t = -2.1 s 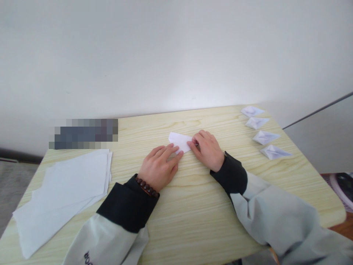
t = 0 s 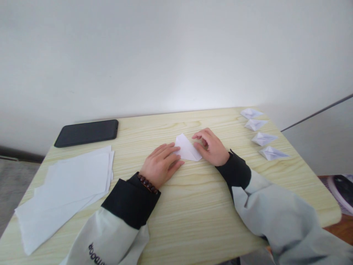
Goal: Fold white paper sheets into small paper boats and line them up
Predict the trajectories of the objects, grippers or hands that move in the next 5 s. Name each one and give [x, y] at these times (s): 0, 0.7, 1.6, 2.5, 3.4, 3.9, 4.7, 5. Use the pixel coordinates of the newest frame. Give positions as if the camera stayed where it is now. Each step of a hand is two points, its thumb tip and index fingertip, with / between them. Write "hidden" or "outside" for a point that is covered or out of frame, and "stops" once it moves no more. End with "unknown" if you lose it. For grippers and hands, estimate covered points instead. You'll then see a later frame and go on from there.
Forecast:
folded white paper: [186, 149] [185, 152] [187, 157] [186, 159] [186, 160] [186, 160] stops
left hand: [182, 162]/[181, 160] [178, 156]/[179, 153] [178, 159]/[183, 156] [179, 158]/[182, 156] [179, 159]/[185, 151] [179, 159]/[186, 151] stops
right hand: [197, 144]/[193, 139] [188, 154]/[183, 139] [191, 148]/[185, 147] [193, 151]/[185, 154] [195, 156]/[185, 154] [193, 154]/[185, 148] [199, 153]/[190, 148] [201, 149]/[196, 153]

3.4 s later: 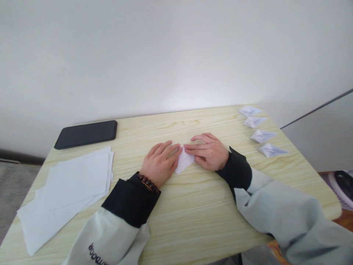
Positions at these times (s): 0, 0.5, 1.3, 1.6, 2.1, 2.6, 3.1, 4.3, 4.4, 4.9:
folded white paper: [185, 159] [185, 158] [186, 156] [187, 156] [187, 157] [189, 155] [190, 148] [187, 146] stops
left hand: [178, 158]/[184, 150] [178, 158]/[184, 150] [177, 157]/[184, 147] [178, 156]/[185, 147] [181, 154]/[180, 151] [181, 157]/[183, 154] [184, 162]/[188, 156] [187, 165]/[190, 159] stops
right hand: [194, 155]/[184, 153] [192, 152]/[184, 147] [197, 152]/[189, 147] [200, 148]/[195, 151] [188, 153]/[192, 144] [188, 152]/[190, 142] [189, 154]/[188, 142] [198, 147]/[191, 135] [198, 147]/[191, 135] [195, 150]/[191, 137]

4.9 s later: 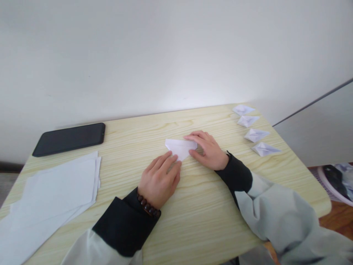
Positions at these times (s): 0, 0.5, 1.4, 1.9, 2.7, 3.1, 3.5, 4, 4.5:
folded white paper: [180, 149] [180, 149] [180, 155] [180, 156] [181, 159] [181, 163] stops
left hand: [179, 169]/[182, 165] [180, 170]/[183, 166] [174, 159]/[172, 148] [175, 160]/[173, 148] [177, 161]/[175, 151] [173, 158]/[174, 159] [177, 164]/[176, 156] [172, 165]/[179, 161] [170, 173]/[177, 164]
right hand: [189, 152]/[184, 139] [185, 154]/[183, 137] [183, 158]/[180, 145] [182, 160]/[181, 147] [184, 159]/[180, 151] [184, 155]/[183, 156] [184, 161]/[180, 157] [189, 160]/[180, 160] [195, 166]/[185, 161]

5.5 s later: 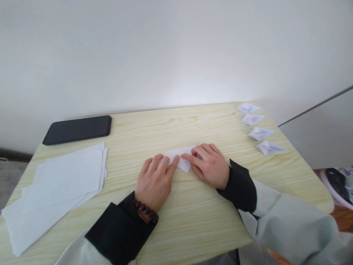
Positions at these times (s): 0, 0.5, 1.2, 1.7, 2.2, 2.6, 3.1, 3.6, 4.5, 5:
left hand: [171, 169]/[179, 157] [171, 168]/[179, 158] [173, 167]/[180, 158] [176, 156]/[175, 147] [178, 159]/[176, 147] [179, 160]/[177, 150] [177, 158]/[174, 145] [178, 159]/[176, 147] [177, 159]/[176, 147] [177, 159]/[176, 144]
right hand: [189, 163]/[182, 157] [201, 160]/[193, 157] [198, 156]/[194, 145] [191, 149]/[188, 146] [186, 162]/[189, 148] [186, 163]/[185, 143] [185, 160]/[183, 147] [186, 162]/[183, 144] [188, 160]/[183, 147] [195, 150]/[188, 146]

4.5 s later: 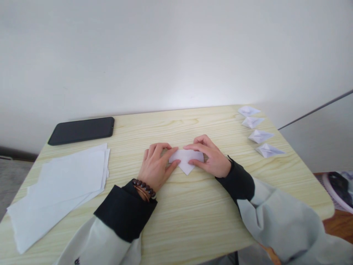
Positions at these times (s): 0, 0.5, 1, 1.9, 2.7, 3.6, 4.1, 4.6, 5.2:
folded white paper: [186, 158] [187, 158] [184, 155] [175, 145] [176, 156] stops
left hand: [178, 161]/[177, 149] [178, 160]/[177, 145] [176, 156]/[172, 152] [164, 154]/[172, 151] [166, 153]/[175, 142] [168, 152]/[174, 143] [168, 151]/[170, 150] [168, 152]/[172, 146] [168, 151]/[166, 153]
right hand: [188, 162]/[184, 149] [196, 152]/[189, 148] [189, 158]/[186, 146] [187, 151]/[180, 150] [182, 153]/[175, 144] [183, 150]/[178, 145] [182, 151]/[185, 151] [184, 150]/[175, 142] [181, 151]/[178, 145]

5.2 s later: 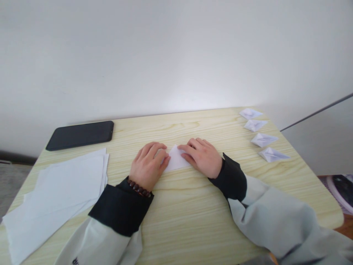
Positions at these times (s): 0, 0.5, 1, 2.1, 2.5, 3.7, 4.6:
folded white paper: [176, 159] [177, 159] [176, 154] [175, 147] stops
left hand: [169, 156]/[167, 158] [169, 156]/[170, 154] [174, 163]/[172, 152] [168, 156]/[170, 153] [167, 156]/[171, 152] [165, 152]/[167, 150] [165, 151]/[166, 150]
right hand: [182, 156]/[179, 149] [182, 165]/[184, 155] [185, 164]/[183, 154] [190, 150]/[186, 150] [187, 154]/[184, 152] [189, 148]/[183, 146] [189, 148]/[182, 146]

